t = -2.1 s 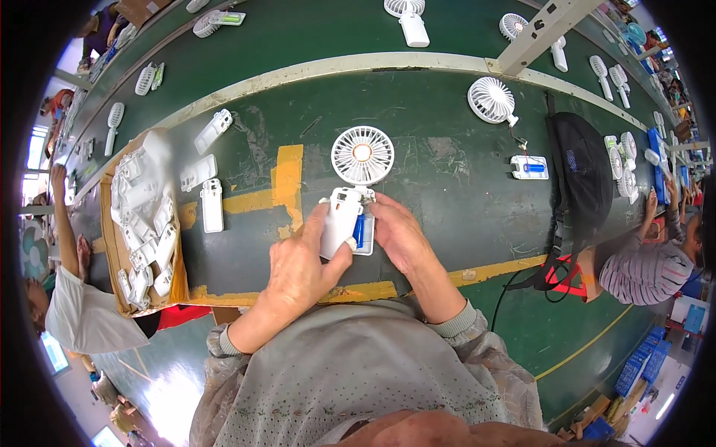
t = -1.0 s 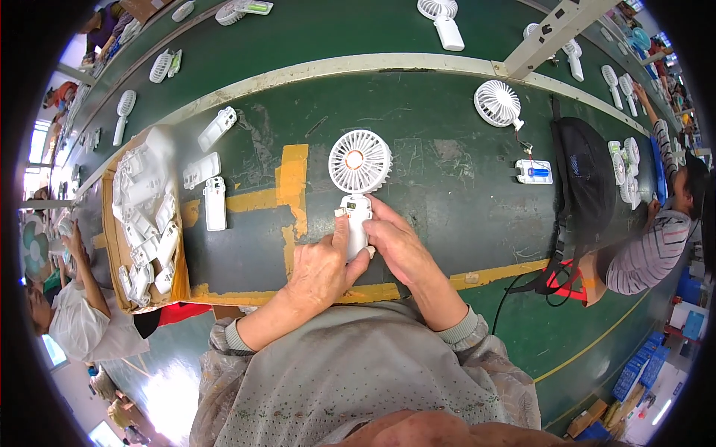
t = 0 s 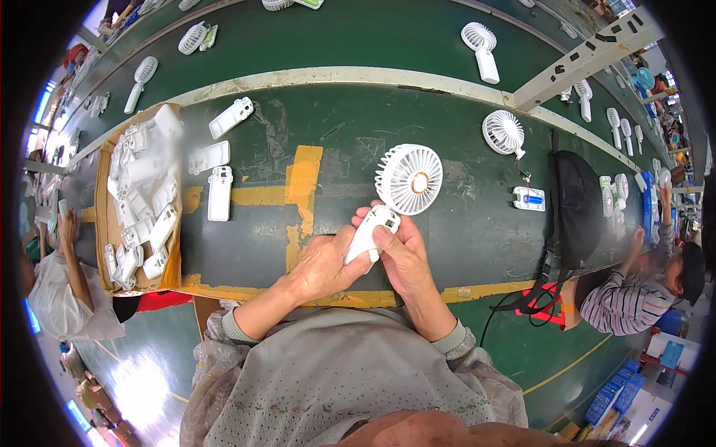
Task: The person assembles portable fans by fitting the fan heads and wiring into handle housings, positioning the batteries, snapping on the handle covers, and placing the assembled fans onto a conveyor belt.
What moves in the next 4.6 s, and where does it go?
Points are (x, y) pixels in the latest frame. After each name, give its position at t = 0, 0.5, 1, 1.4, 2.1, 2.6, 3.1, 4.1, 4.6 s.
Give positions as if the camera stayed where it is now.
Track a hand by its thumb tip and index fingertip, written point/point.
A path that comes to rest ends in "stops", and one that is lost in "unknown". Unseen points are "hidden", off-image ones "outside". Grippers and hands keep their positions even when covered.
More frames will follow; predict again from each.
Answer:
white handheld fan: (397, 198) (400, 194) (411, 161) (403, 22) (443, 31) stops
white handle cover: (371, 234) (372, 231) (386, 195) (389, 34) (435, 45) stops
round white fan head: (502, 132) (502, 132) (502, 132) (502, 132) (441, 132) (373, 137) (357, 172) (362, 183) (363, 183)
white handle housing with blue battery: (529, 199) (529, 199) (529, 199) (529, 199) (459, 202) (399, 209) (421, 199) (388, 245) (383, 251)
left hand: (369, 256)/(353, 243) (364, 247)/(356, 238) (357, 208)/(365, 210) (370, 56)/(361, 36) (425, 126)/(417, 85) (365, 156)/(377, 114) (353, 184)/(359, 142) (368, 187)/(364, 138) (362, 187)/(362, 147)
right hand: (379, 230)/(374, 203) (373, 222)/(372, 198) (385, 204)/(382, 183) (504, 171)/(519, 161) (412, 171)/(421, 162) (421, 200)/(412, 173) (421, 207)/(433, 197) (377, 232)/(370, 231) (376, 225)/(368, 229)

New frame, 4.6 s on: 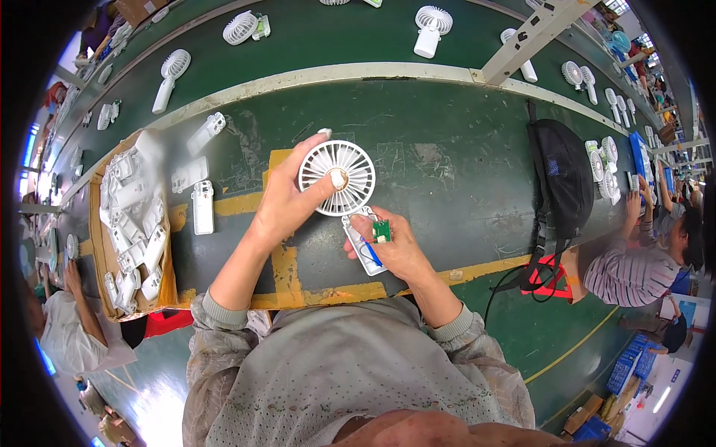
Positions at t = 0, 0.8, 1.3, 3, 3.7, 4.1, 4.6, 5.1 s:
round white fan head: (336, 178) (343, 163) (346, 160) (340, 163) (345, 159) (349, 161) (354, 159) (359, 157)
white handle housing with blue battery: (366, 242) (361, 230) (362, 227) (358, 230) (361, 225) (358, 227) (354, 226) (360, 224)
left hand: (333, 181)/(328, 142) (339, 216)/(343, 199) (334, 213)/(334, 209) (340, 223)/(354, 205) (328, 213)/(339, 200) (342, 227)/(343, 219) (344, 235)/(346, 218) (262, 163)/(257, 154)
right hand: (353, 217)/(348, 222) (358, 203)/(347, 210) (373, 190)/(350, 201) (354, 220)/(347, 210) (359, 195)/(346, 203) (360, 198)/(348, 204) (359, 199)/(348, 199) (368, 195)/(356, 197)

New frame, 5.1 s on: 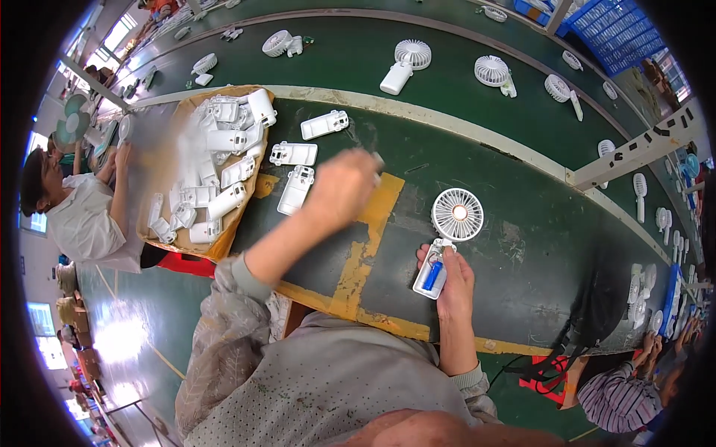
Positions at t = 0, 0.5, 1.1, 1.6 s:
white handle cover: (324, 124) (378, 158) (395, 232) (427, 262)
left hand: (372, 180)/(372, 170) (369, 170)/(372, 144) (382, 252)/(375, 227) (414, 284)/(410, 245)
right hand: (450, 248)/(437, 245) (448, 248)/(435, 243) (444, 248)/(430, 244) (442, 260)/(431, 242)

